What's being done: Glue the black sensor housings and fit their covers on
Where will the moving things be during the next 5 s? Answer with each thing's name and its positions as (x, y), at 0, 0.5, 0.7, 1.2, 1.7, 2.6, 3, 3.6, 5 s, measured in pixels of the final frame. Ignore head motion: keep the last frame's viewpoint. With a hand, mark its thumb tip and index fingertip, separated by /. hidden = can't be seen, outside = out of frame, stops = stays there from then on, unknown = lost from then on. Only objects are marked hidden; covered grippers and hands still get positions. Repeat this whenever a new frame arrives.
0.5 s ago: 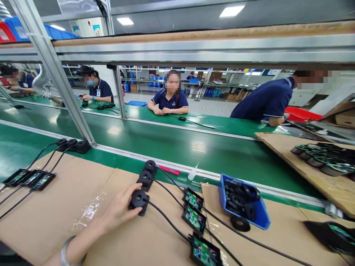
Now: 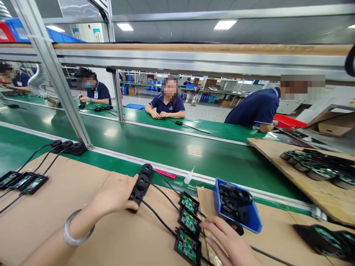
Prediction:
black sensor housing with cable and circuit box: (147, 171) (147, 174) (145, 176) (117, 162) (111, 160) (109, 154) stops
black sensor housing with cable and circuit box: (143, 183) (144, 181) (138, 182) (103, 163) (95, 153) (95, 153) hidden hidden hidden
black sensor housing with cable and circuit box: (136, 197) (133, 193) (121, 192) (81, 165) (74, 153) (87, 154) hidden hidden hidden
left hand: (134, 206)/(139, 178) (137, 203)/(136, 182) (128, 202)/(131, 183) (96, 168)/(99, 156) (82, 155)/(83, 150) unknown
right hand: (202, 224)/(191, 217) (152, 186)/(139, 176) (143, 191)/(137, 176) (105, 166)/(111, 159) (103, 156)/(109, 155) (249, 247)/(233, 234) outside (307, 233)/(316, 228) outside/(256, 249)

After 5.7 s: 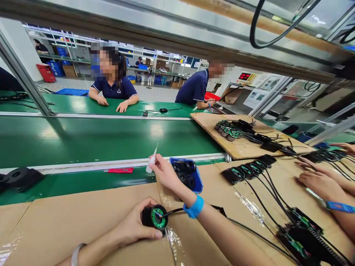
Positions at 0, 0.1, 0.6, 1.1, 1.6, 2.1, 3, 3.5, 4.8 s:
black sensor housing with cable and circuit box: (155, 217) (156, 216) (158, 226) (158, 228) (159, 228) (159, 228) (159, 228) (159, 227) (171, 247)
small white glue bottle: (151, 163) (167, 169) (214, 232) (212, 229) (199, 235) (191, 235) (189, 240) (191, 245) (194, 245)
left hand: (164, 239)/(159, 213) (165, 239)/(161, 210) (166, 244)/(165, 214) (163, 239)/(165, 217) (160, 233)/(165, 217) (160, 235)/(165, 218) (159, 233)/(166, 217) (158, 234)/(166, 217) (177, 265)/(170, 233)
right hand: (149, 163)/(148, 160) (165, 168)/(160, 161) (219, 233)/(212, 223) (214, 224)/(208, 220) (193, 235)/(192, 223) (186, 234)/(185, 224) (184, 239)/(183, 227) (186, 244)/(185, 232) (186, 246)/(186, 231)

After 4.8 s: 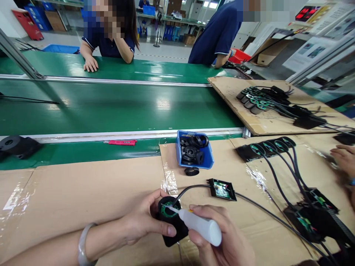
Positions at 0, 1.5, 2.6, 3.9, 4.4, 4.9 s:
black sensor housing with cable and circuit box: (172, 218) (171, 219) (172, 220) (153, 198) (156, 191) (155, 193)
small white glue bottle: (200, 225) (197, 223) (201, 223) (148, 138) stops
round black cover: hidden hidden hidden hidden (198, 152) (171, 156)
left hand: (178, 239)/(172, 206) (178, 239)/(170, 209) (180, 242)/(171, 210) (166, 211)/(159, 187) (155, 196)/(155, 179) unknown
right hand: (192, 229)/(193, 212) (190, 226)/(189, 209) (192, 222)/(192, 210) (141, 136)/(144, 134) (195, 156)/(196, 148) (172, 165)/(169, 147)

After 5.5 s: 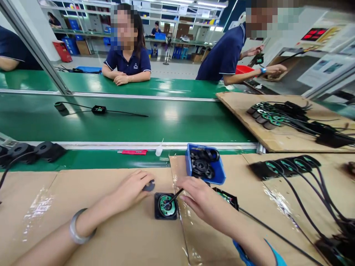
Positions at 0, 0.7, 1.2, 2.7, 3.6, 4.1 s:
round black cover: (148, 185) (167, 204) (169, 204) (170, 204) (169, 205) (168, 207)
left hand: (148, 193)/(155, 181) (168, 213)/(174, 207) (169, 218)/(175, 213) (172, 214)/(173, 218) (176, 197)/(179, 205) (174, 197)/(173, 204)
right hand: (183, 192)/(174, 187) (181, 210)/(183, 206) (193, 208)/(183, 202) (196, 211)/(186, 205) (178, 234)/(175, 222) (171, 214)/(166, 196)

